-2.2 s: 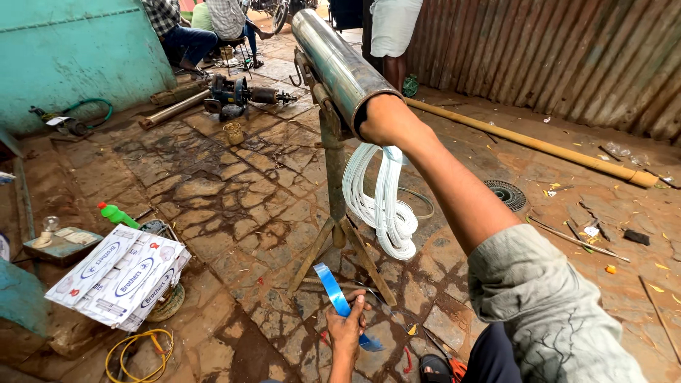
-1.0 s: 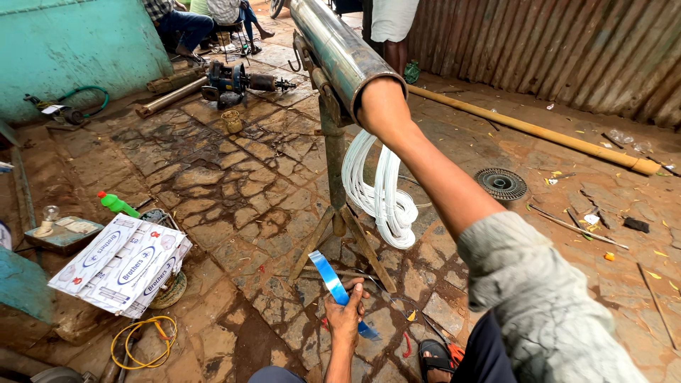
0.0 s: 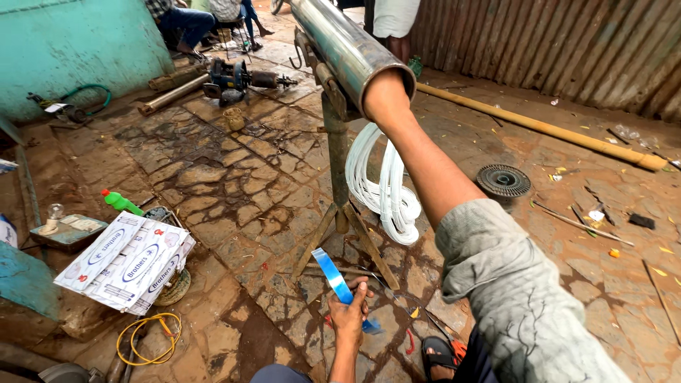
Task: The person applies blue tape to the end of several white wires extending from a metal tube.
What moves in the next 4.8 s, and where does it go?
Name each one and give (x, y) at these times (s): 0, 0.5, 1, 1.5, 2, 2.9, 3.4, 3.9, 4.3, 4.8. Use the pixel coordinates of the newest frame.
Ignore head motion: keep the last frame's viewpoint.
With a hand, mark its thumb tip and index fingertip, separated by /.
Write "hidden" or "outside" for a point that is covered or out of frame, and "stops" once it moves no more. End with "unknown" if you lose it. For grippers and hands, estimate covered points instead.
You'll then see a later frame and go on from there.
bunch of blue plastic strips: (343, 292) (343, 291) (340, 294) (349, 297) (368, 306) (369, 297) (375, 294) (340, 160) (333, 78) (351, 132)
single translucent plastic strip: hidden hidden hidden (427, 171) (410, 244) (397, 304) (396, 306) (410, 289) (417, 291) (425, 247)
left hand: (364, 283)/(365, 279) (364, 282)/(365, 278) (361, 284)/(362, 279) (370, 288)/(372, 283) (390, 304)/(387, 301) (393, 302)/(388, 302) (397, 309)/(391, 308) (382, 177)/(359, 143) (380, 119)/(422, 69) (391, 132)/(377, 85)
right hand: (367, 91)/(372, 85) (368, 90)/(372, 84) (375, 93)/(378, 87) (472, 218)/(481, 216) (407, 274)/(403, 274) (402, 309)/(400, 301) (401, 315)/(397, 304) (415, 297)/(414, 285) (421, 297)/(419, 287) (430, 255)/(432, 252)

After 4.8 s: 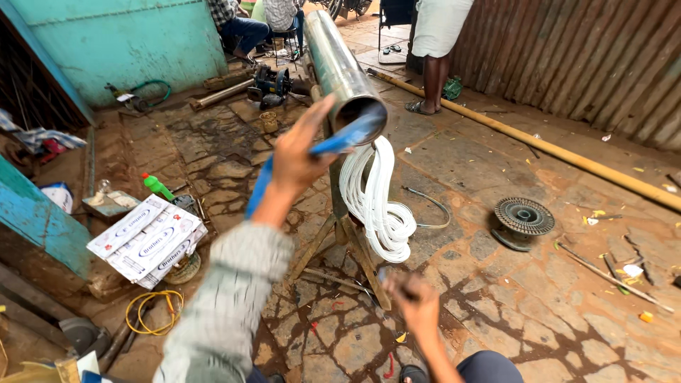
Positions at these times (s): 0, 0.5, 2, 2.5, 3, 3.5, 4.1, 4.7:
bunch of blue plastic strips: (303, 152) (283, 299) (275, 288) stops
single translucent plastic strip: (383, 274) hidden hidden hidden (395, 199) (382, 201) hidden hidden
left hand: (347, 156)/(329, 110) (293, 273)/(301, 281) stops
right hand: (387, 283)/(390, 282) (351, 124)/(355, 119) (348, 113)/(353, 108) (350, 116)/(356, 111) (351, 114)/(357, 110) (352, 113)/(357, 108) (347, 114)/(351, 105) (344, 115)/(347, 105)

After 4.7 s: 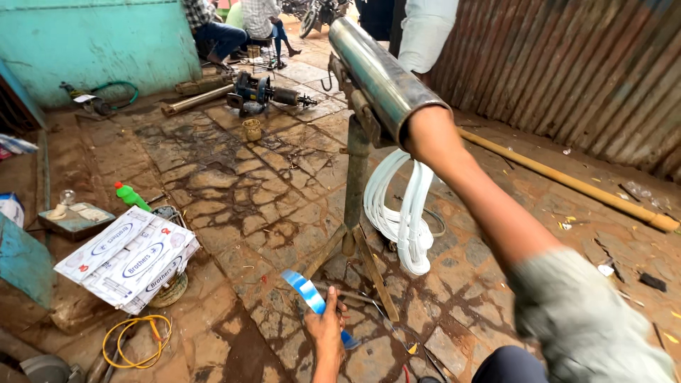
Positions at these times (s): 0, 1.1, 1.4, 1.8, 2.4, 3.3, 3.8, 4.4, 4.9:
bunch of blue plastic strips: (318, 306) (327, 308) (328, 303) (326, 300) (330, 297) (366, 319) (377, 318) (372, 312) (340, 304)
single translucent plastic strip: hidden hidden hidden hidden hidden (411, 323) (413, 329) (408, 338) (419, 199)
left hand: (333, 288)/(340, 294) (341, 292)/(347, 298) (344, 288)/(350, 294) (343, 284)/(348, 290) (346, 282)/(352, 290) (381, 311)/(388, 322) (402, 324)/(397, 319) (398, 322)/(395, 319) (362, 295)/(361, 288)
right hand: (406, 122)/(409, 112) (400, 119)/(402, 103) (403, 116)/(404, 99) (389, 117)/(385, 101) (394, 122)/(395, 110) (412, 304)/(409, 304) (413, 331)/(414, 319) (409, 328)/(406, 315) (420, 207)/(434, 208)

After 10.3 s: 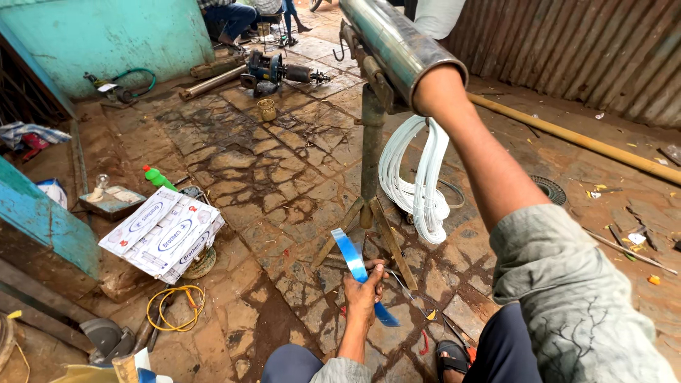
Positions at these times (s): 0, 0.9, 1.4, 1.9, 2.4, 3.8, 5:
bunch of blue plastic strips: (360, 274) (367, 284) (368, 283) (370, 277) (370, 274) (371, 276) (391, 276)
left hand: (381, 266)/(382, 263) (387, 273)/(387, 270) (390, 273)/(388, 270) (390, 267)/(391, 265) (391, 266)/(391, 264) (367, 257)/(381, 260) (414, 276)/(408, 276)
right hand: (417, 88)/(418, 77) (416, 84)/(418, 73) (412, 84)/(414, 73) (413, 79)/(414, 69) (411, 75)/(411, 66) (452, 82)/(457, 44) (426, 279)/(427, 277)

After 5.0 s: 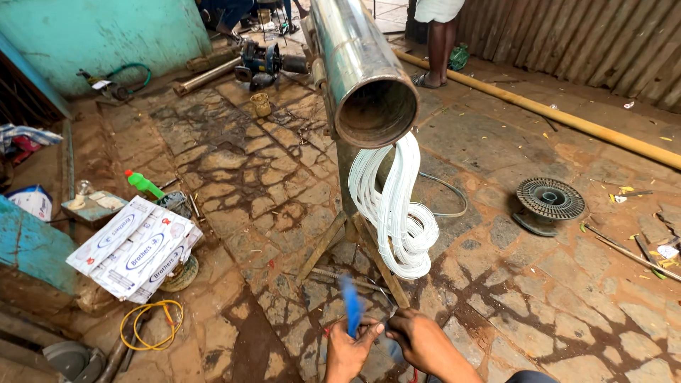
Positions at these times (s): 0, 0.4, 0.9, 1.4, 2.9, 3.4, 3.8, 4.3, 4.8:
bunch of blue plastic strips: (353, 322) (344, 327) (339, 317) (324, 320) (288, 326) (293, 328) (294, 328) (300, 324) (304, 321)
single translucent plastic strip: (392, 340) (387, 335) (378, 326) (366, 327) hidden (440, 222) (454, 237) hidden hidden
left hand: (380, 325)/(374, 323) (372, 325)/(364, 313) (375, 330)/(367, 322) (359, 325)/(355, 322) (310, 310)/(318, 306) (314, 311)/(321, 308) (316, 310)/(322, 307) (323, 309)/(328, 306) (324, 305)/(329, 302)
right hand: (391, 333)/(393, 329) (379, 337)/(379, 321) (384, 333)/(382, 327) (369, 334)/(372, 322) (377, 104)/(381, 98) (380, 105)/(385, 97) (376, 107)/(381, 99) (379, 108)/(384, 100) (366, 107)/(370, 100)

